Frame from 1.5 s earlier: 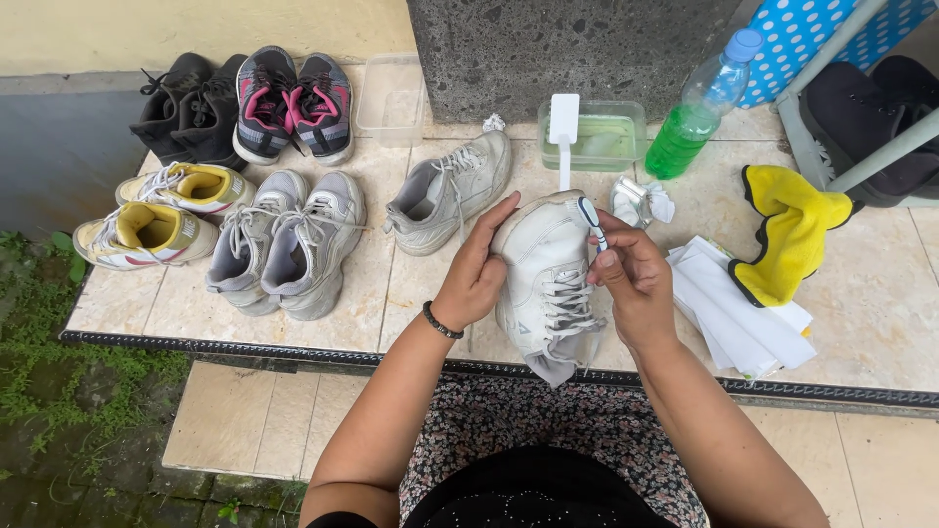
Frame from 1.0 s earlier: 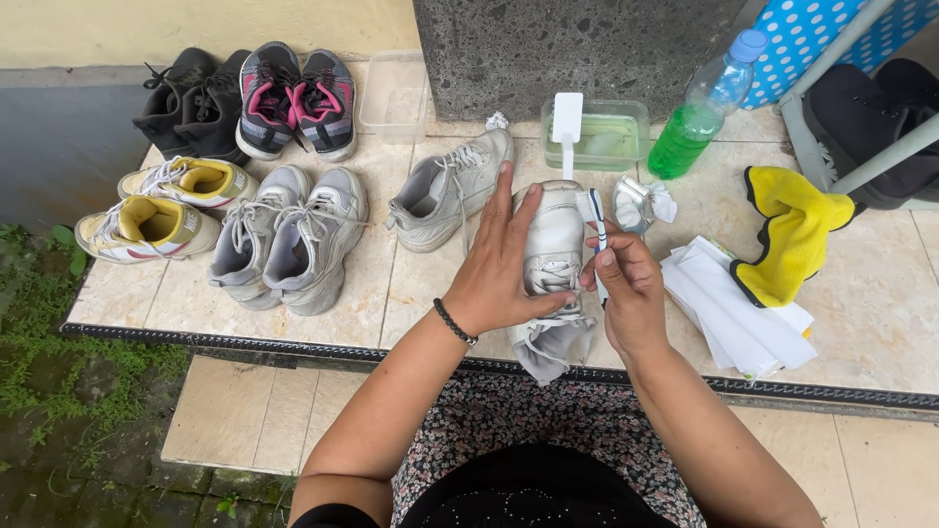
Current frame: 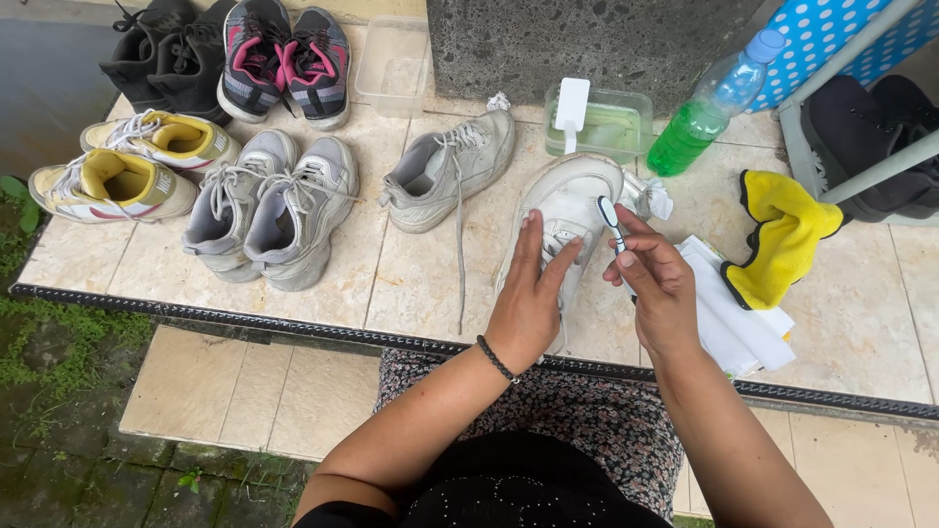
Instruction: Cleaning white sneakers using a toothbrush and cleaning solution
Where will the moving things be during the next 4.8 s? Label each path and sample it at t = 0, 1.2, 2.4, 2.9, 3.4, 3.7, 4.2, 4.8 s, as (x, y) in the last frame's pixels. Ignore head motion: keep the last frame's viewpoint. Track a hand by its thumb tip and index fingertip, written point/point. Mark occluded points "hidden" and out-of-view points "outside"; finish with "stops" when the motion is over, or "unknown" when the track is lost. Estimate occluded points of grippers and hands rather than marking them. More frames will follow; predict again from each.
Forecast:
white sneaker: (558, 235) (582, 264) (548, 255) (508, 274) stops
toothbrush: (619, 242) (695, 218) (710, 281) (611, 324) (604, 342) (594, 322) (585, 313) (610, 333)
left hand: (550, 278)/(579, 237) (555, 308)/(587, 280) (549, 272)/(554, 265) (521, 280)/(529, 279) (564, 324)/(563, 300) stops
right hand: (622, 252)/(620, 250) (652, 231)/(664, 207) (652, 270)/(665, 257) (584, 328)/(590, 327) (604, 353)/(603, 325) (595, 336)/(591, 314) (591, 330)/(584, 308) (627, 354)/(613, 333)

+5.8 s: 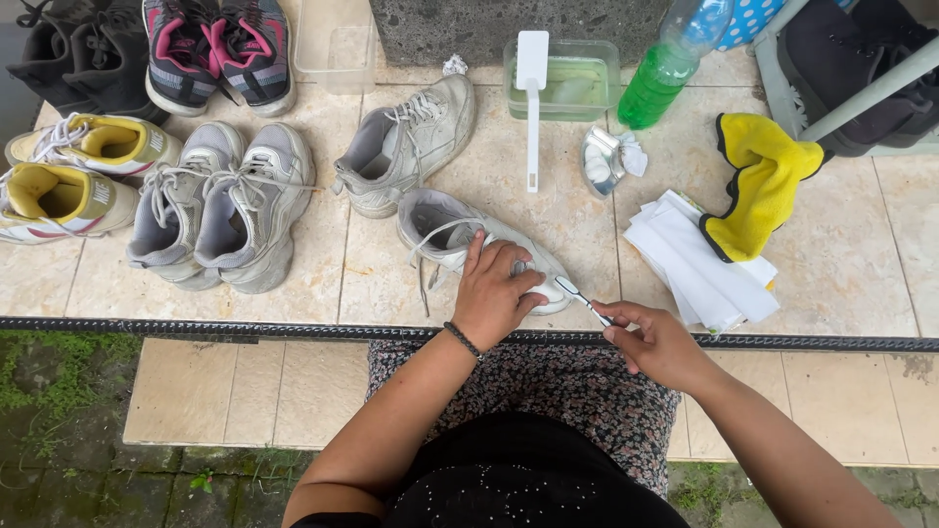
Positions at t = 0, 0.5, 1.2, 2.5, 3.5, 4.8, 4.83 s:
toothbrush: (594, 309) (585, 300) (574, 288) (564, 280) (574, 284) (562, 290) (562, 294)
left hand: (548, 298)/(539, 281) (546, 299)/(537, 280) (546, 298)/(537, 278) (548, 297)/(538, 279) (545, 296)/(538, 279) (484, 234)/(484, 228) (486, 236)/(487, 229)
right hand: (616, 333)/(599, 310) (606, 319)/(591, 298) (594, 308)/(580, 289) (579, 296)/(566, 278) (591, 300)/(574, 282) (592, 314)/(572, 291) (592, 317)/(572, 294)

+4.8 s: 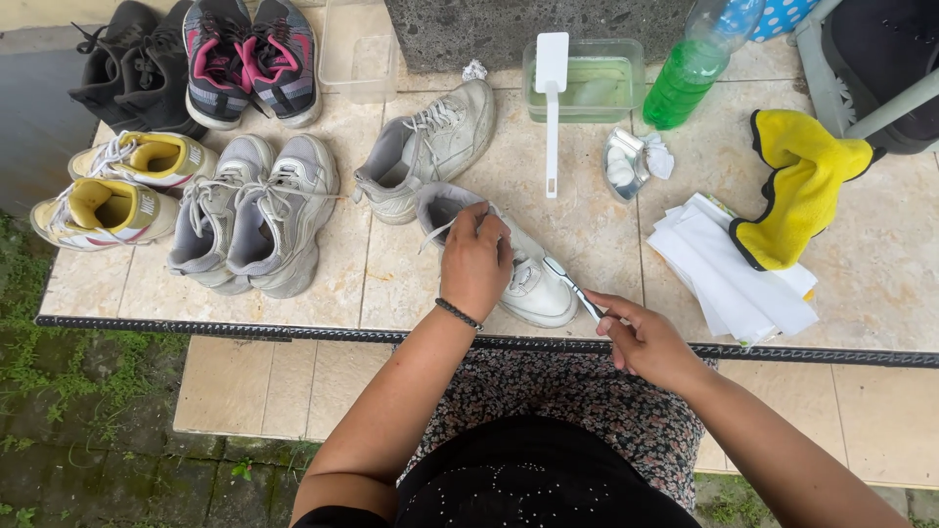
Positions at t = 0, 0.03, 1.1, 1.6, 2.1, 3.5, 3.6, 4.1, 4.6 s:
toothbrush: (581, 296) (582, 300) (553, 283) (552, 284) (557, 286) (552, 256) (562, 275) stops
left hand: (501, 239)/(501, 234) (503, 242)/(504, 235) (505, 244)/(515, 213) (540, 297)/(506, 216) (544, 302)/(499, 205) (541, 301)/(494, 206) stops
right hand: (613, 322)/(592, 297) (612, 325)/(592, 300) (576, 303)/(560, 280) (581, 304)/(562, 282) (582, 302)/(566, 277) (576, 272)/(557, 254) (587, 291)/(571, 272) (583, 294)/(563, 272) (589, 297)/(570, 276)

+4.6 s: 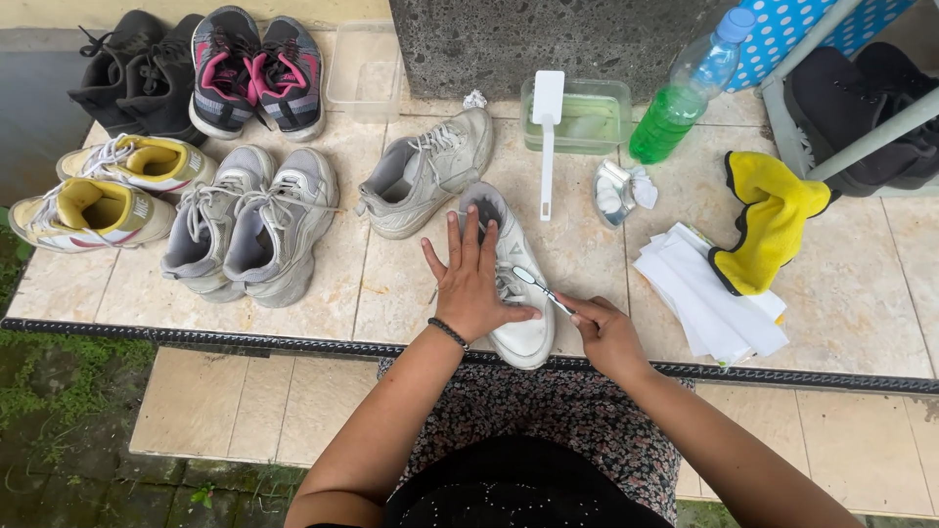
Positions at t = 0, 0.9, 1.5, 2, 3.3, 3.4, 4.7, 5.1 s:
toothbrush: (552, 296) (541, 273) (547, 294) (548, 290) (537, 248) (550, 287) (561, 310) (554, 308)
right hand: (578, 315)/(560, 295) (564, 289)/(547, 269) (572, 313)/(557, 292) (573, 312)/(559, 291) (554, 270)/(542, 246) (571, 306)/(559, 282) (585, 328)/(571, 307) (580, 327)/(562, 306)

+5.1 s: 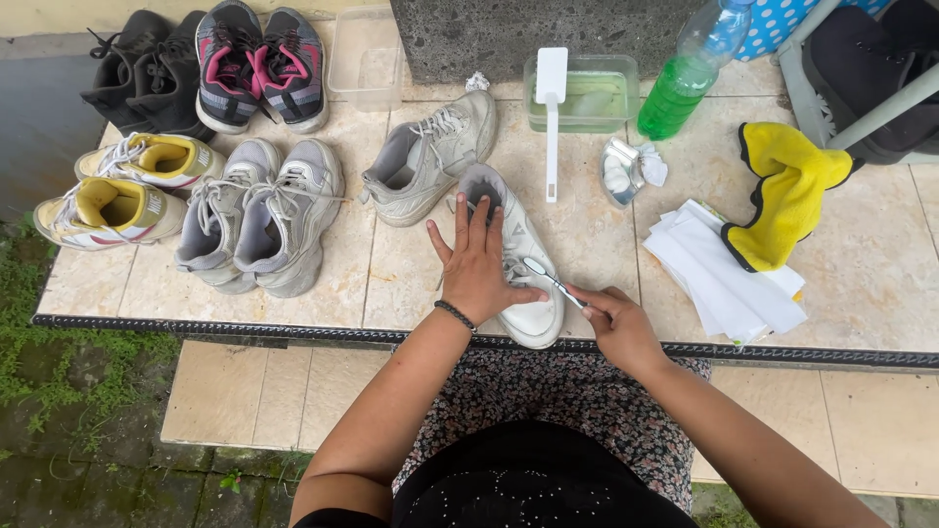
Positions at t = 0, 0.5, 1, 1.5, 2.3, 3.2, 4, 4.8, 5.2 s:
white sneaker: (512, 257) (512, 258) (515, 259) (530, 251) (522, 248) (517, 257) (518, 268) stops
toothbrush: (562, 289) (546, 271) (577, 280) (562, 284) (552, 277) (550, 253) (542, 232) (540, 221) (542, 232)
left hand: (545, 299)/(498, 213) (547, 300)/(495, 214) (515, 223)/(508, 188) (517, 208)/(532, 193) (500, 206)/(514, 195) (505, 215)/(510, 189) (503, 224)/(500, 177) (499, 223)/(498, 183) (496, 222)/(488, 177)
right hand: (589, 307)/(570, 286) (575, 290)/(557, 271) (596, 311)/(587, 280) (576, 325)/(571, 293) (572, 312)/(563, 283) (567, 292)/(562, 261) (557, 271)/(553, 242) (554, 253)/(550, 228) (560, 267)/(555, 240)

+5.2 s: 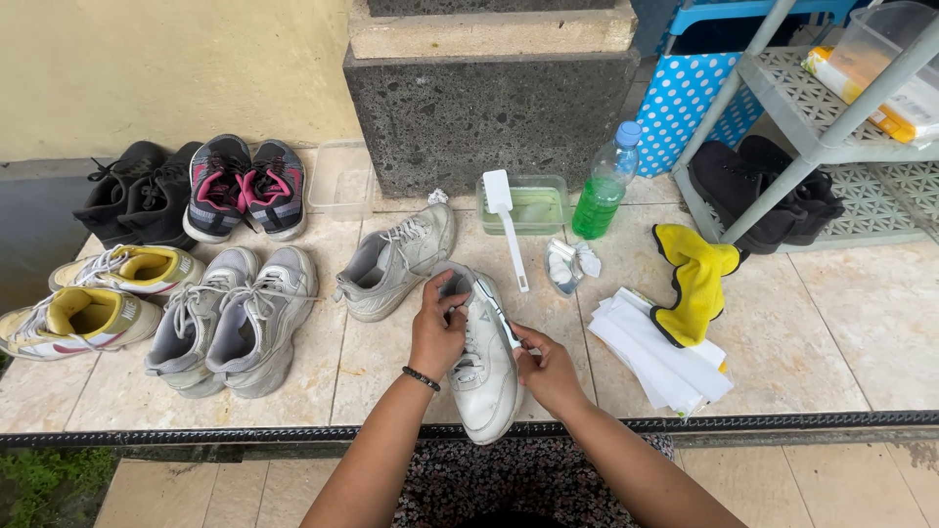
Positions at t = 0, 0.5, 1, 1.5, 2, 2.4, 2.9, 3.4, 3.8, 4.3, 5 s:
toothbrush: (502, 320) (502, 316) (504, 310) (496, 306) (498, 305) (502, 325) (500, 325) (500, 324) (498, 338) (494, 340) (500, 303)
right hand: (520, 351)/(513, 326) (515, 343)/(510, 319) (516, 337)/(511, 314) (513, 336)/(506, 312) (515, 332)/(508, 309) (520, 355)/(511, 330) (517, 357)/(510, 332) (517, 354)/(509, 329) (516, 373)/(508, 346) (513, 372)/(502, 345) (517, 332)/(508, 308)

